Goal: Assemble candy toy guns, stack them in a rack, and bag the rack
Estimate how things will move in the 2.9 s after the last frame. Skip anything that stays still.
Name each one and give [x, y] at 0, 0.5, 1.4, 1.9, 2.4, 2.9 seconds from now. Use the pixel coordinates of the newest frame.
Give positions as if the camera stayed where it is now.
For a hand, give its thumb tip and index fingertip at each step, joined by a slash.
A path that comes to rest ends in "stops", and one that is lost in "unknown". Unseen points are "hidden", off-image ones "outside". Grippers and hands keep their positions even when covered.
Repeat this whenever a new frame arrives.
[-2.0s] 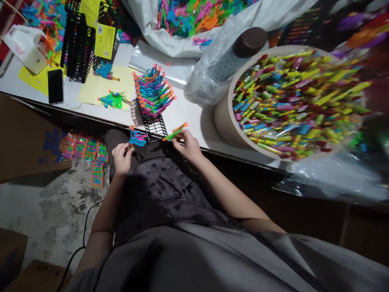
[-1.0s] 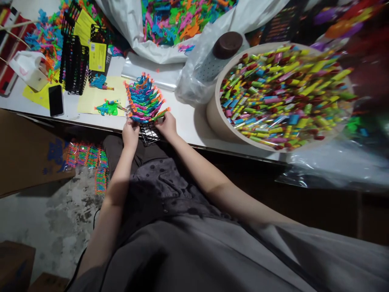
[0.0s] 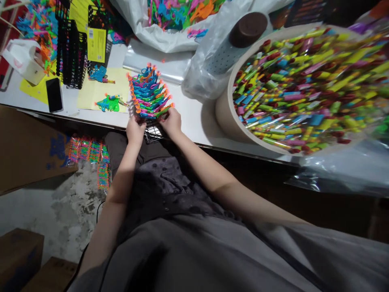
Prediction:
black rack filled with toy guns: [150, 101] [148, 104] [154, 103] [157, 102] [156, 99] [158, 104]

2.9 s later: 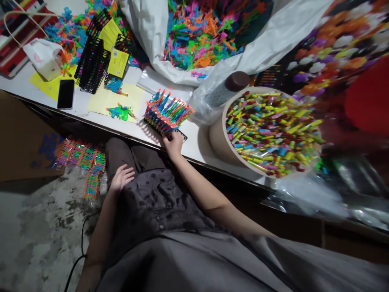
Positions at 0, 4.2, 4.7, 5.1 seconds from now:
black rack filled with toy guns: [167, 118] [161, 107] stops
green and blue toy gun: [115, 112] [134, 164] [140, 159] [140, 146]
green toy gun: [125, 114] [186, 130] [173, 122] [172, 126]
left hand: [127, 169]/[128, 164] [137, 175]/[131, 172] [139, 168]/[132, 168] [144, 150]/[140, 149]
right hand: [164, 135]/[166, 138] [172, 131]/[178, 131] [166, 123]/[168, 124] [165, 124]/[169, 127]

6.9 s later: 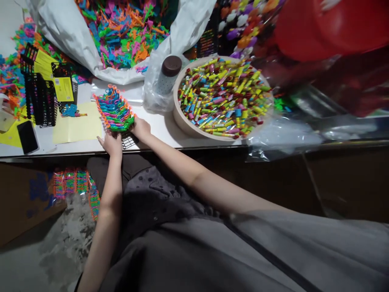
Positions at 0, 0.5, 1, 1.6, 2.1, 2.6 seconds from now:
black rack filled with toy guns: [116, 115] [118, 120] [113, 120] [119, 125] stops
left hand: [118, 134]/[117, 133] [121, 139]/[118, 136] [118, 139]/[116, 137] [120, 144]/[115, 142] [122, 145]/[118, 143] [121, 145]/[118, 142]
right hand: [129, 127]/[130, 123] [131, 131]/[132, 128] [131, 131]/[130, 128] [131, 137]/[133, 137] [134, 139]/[136, 137] [131, 140]/[135, 139]

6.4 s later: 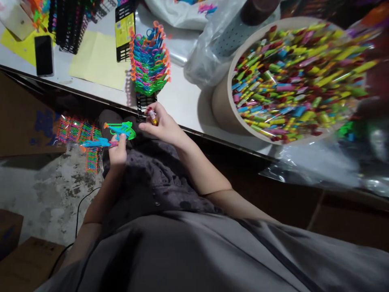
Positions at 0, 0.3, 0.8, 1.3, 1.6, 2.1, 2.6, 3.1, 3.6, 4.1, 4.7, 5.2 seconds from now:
blue toy gun with orange tip: [97, 144] [96, 139] [97, 135] [99, 132] [108, 127] [118, 133] [122, 131] [127, 123] [133, 96] [134, 94] [145, 95] [156, 98]
green and blue toy gun: [122, 130] [126, 131] [128, 130] [129, 131] [137, 130] [175, 90] [166, 94] [163, 94] [162, 96] [162, 96] hidden hidden
pink and yellow candy tube: [153, 116] [145, 123] [145, 125] [144, 128] [148, 130] hidden hidden hidden hidden hidden hidden hidden
left hand: [123, 132]/[126, 131] [126, 133]/[129, 132] [128, 131]/[132, 131] [131, 130]/[134, 131] [133, 133]/[135, 137] [124, 146]/[123, 149] [119, 142]/[117, 144] [120, 130]/[118, 130] [135, 105]/[132, 107] [136, 102]/[135, 102] [143, 102]/[138, 103] [148, 105]/[144, 105]
right hand: [139, 124]/[141, 115] [140, 127]/[142, 125] [139, 129]/[143, 124] [141, 133]/[144, 128] [148, 136]/[148, 133] [161, 97]/[166, 99] [157, 99]/[160, 98] [154, 97]/[158, 99] [153, 99]/[159, 99] [152, 100]/[159, 100] [154, 98]/[160, 99] [161, 99]/[166, 102]

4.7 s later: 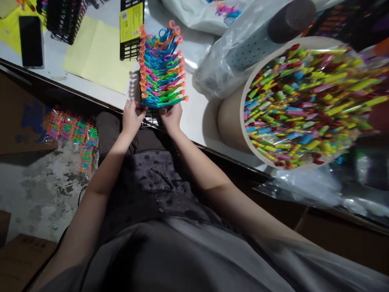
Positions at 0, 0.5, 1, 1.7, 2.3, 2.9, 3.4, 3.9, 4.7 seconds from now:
black rack filled with toy guns: [161, 75] [162, 77] [162, 77] [164, 83] [164, 82] [160, 71] [158, 68] [157, 67] [147, 65]
blue toy gun with orange tip: [152, 105] [165, 110] [160, 106] hidden hidden hidden hidden hidden hidden
left hand: [147, 108]/[141, 108] [152, 112]/[147, 110] [153, 110]/[149, 108] [153, 114]/[149, 113] [152, 109]/[151, 105] [151, 107]/[149, 100] [152, 105]/[149, 100] [151, 105]/[148, 105] unknown
right hand: [159, 104]/[165, 106] [166, 107]/[171, 109] [165, 103]/[171, 103] [172, 112]/[171, 112] [172, 106]/[171, 100] [171, 102]/[170, 100] [170, 99]/[169, 96] [170, 100]/[169, 97] [259, 119]/[255, 107]

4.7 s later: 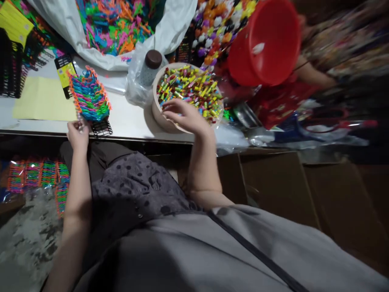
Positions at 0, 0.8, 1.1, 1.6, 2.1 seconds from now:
right hand: [164, 113]/[161, 108] [219, 88]/[211, 91] [250, 95]/[233, 95] [199, 84]/[198, 77] [215, 71]/[215, 72]

